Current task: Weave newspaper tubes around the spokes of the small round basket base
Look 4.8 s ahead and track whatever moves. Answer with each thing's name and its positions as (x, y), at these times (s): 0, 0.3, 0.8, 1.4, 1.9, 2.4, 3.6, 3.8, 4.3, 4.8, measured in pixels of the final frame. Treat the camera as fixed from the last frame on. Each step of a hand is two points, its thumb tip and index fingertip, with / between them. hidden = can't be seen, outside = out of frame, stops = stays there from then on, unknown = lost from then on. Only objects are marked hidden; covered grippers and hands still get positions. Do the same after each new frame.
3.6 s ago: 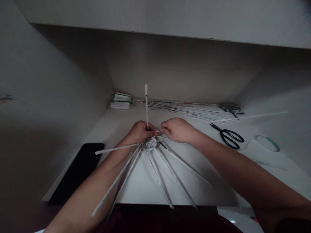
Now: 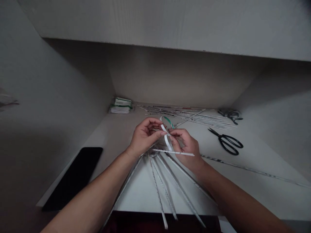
white and green tape roll: (166, 126) (166, 127) (166, 128) (164, 128) (167, 128) (168, 129) (161, 129) (161, 128) (160, 126) (157, 130)
left hand: (166, 133)/(161, 124) (168, 134)/(162, 125) (168, 133)/(165, 126) (166, 134)/(170, 128) (164, 132)/(166, 126) (165, 136)/(171, 130) (163, 130)/(160, 121) (163, 131)/(159, 120) (163, 132)/(156, 119) (163, 133)/(156, 118)
right hand: (171, 138)/(170, 134) (170, 138)/(171, 135) (170, 139)/(171, 136) (168, 140)/(169, 141) (171, 137)/(172, 139) (171, 137)/(168, 134) (165, 148)/(163, 149) (167, 151)/(163, 153) (177, 147)/(172, 142) (224, 144)/(225, 144)

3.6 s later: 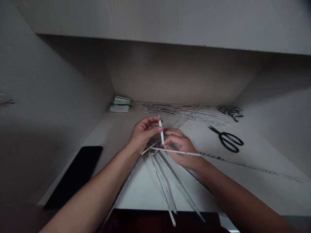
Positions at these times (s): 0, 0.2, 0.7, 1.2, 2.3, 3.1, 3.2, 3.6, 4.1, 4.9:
white and green tape roll: (161, 126) (160, 125) (159, 124) (159, 125) (161, 127) (163, 132) (163, 132) (163, 133) (163, 134) (165, 139)
black scissors: (226, 139) (226, 139) (226, 139) (226, 138) (218, 132) (182, 136) (181, 136) (180, 136) (181, 134) (190, 125)
left hand: (163, 128)/(159, 119) (163, 129)/(159, 118) (163, 130)/(155, 117) (163, 131)/(155, 116) (165, 134)/(159, 118) (166, 138)/(162, 123) (166, 138)/(163, 123) (166, 138)/(163, 123) (167, 139)/(163, 125) (168, 145)/(167, 124)
right hand: (165, 146)/(163, 147) (167, 149)/(163, 151) (177, 145)/(172, 140) (224, 141)/(226, 141) (216, 137)/(220, 134) (182, 143)/(189, 133) (181, 142)/(188, 133) (180, 143)/(188, 132) (180, 140)/(189, 132) (184, 135)/(193, 124)

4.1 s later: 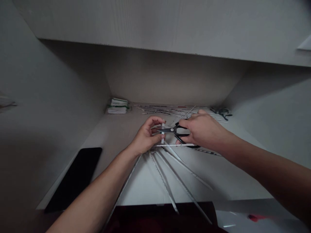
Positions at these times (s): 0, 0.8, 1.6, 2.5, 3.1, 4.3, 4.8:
white and green tape roll: (163, 133) (165, 137) (164, 129) (159, 123) (171, 123) hidden (247, 136)
black scissors: (179, 132) (186, 123) (209, 135) (207, 133) stops
left hand: (166, 137)/(162, 124) (168, 143)/(166, 123) (162, 131)/(157, 115) (159, 126)/(152, 111) (159, 127)/(154, 113) (151, 121)/(145, 113) (148, 120)/(146, 112)
right hand: (178, 138)/(185, 130) (181, 133)/(189, 122) (207, 141)/(209, 134) (165, 135)/(158, 133) (170, 127)/(172, 128) unknown

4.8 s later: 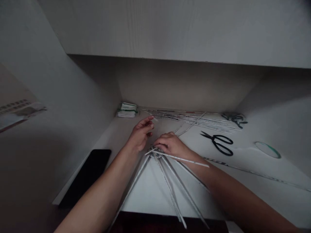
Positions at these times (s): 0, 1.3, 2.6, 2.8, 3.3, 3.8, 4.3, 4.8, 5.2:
long newspaper tube: (187, 126) (215, 135) (214, 136) (214, 136) (215, 139) (215, 143) (217, 150) (214, 143) (215, 144)
small piece of white tape: (155, 119) (160, 128) (162, 130) (161, 131) (163, 134) (164, 135) (166, 137) (162, 133) (162, 133)
left hand: (155, 125)/(153, 117) (157, 128)/(160, 124) (161, 131)/(160, 127) (161, 132)/(160, 128) (163, 135)/(162, 131) (164, 136)/(163, 131) (169, 141)/(166, 135) (161, 136)/(161, 130) (162, 136)/(162, 130)
right hand: (157, 145)/(154, 146) (173, 132)/(168, 130) (173, 133)/(166, 132) (171, 134)/(165, 132) (168, 138)/(163, 136) (167, 137)/(166, 137) (166, 139)/(169, 137) (168, 138)/(163, 138) (167, 138)/(163, 136)

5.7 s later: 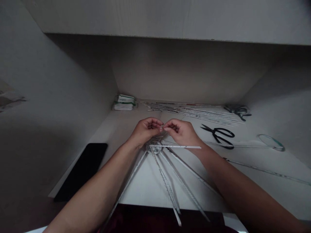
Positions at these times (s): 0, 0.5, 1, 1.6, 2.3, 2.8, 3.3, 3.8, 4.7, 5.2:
left hand: (165, 131)/(162, 125) (166, 131)/(163, 128) (164, 128)/(160, 125) (163, 129)/(163, 128) (164, 126)/(161, 127) (164, 124)/(163, 127) (164, 128)/(162, 127) (163, 127)/(161, 126) (163, 127)/(160, 132) (160, 138)/(159, 134)
right hand: (166, 128)/(164, 129) (165, 131)/(166, 128) (166, 129)/(164, 130) (166, 130)/(166, 133) (166, 129)/(165, 131) (167, 128)/(167, 133) (166, 130)/(165, 131) (167, 129)/(166, 129) (166, 132)/(168, 138) (169, 132)/(170, 133)

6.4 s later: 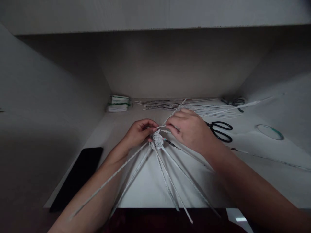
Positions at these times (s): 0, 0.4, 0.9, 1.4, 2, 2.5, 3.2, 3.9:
long newspaper tube: (224, 110) (223, 110) (225, 109) (224, 111) (217, 115) (220, 126) (219, 136) (217, 138)
left hand: (159, 129)/(158, 128) (159, 129)/(159, 128) (161, 131)/(161, 129) (161, 131)/(162, 130) (161, 132)/(161, 134) (156, 125)/(159, 125) (157, 131)/(156, 125) (157, 135)/(153, 136)
right hand: (169, 126)/(169, 128) (168, 127)/(168, 128) (168, 127)/(169, 131) (167, 129)/(169, 132) (163, 131)/(166, 132) (166, 130)/(164, 131) (163, 133)/(163, 135) (162, 134)/(163, 137)

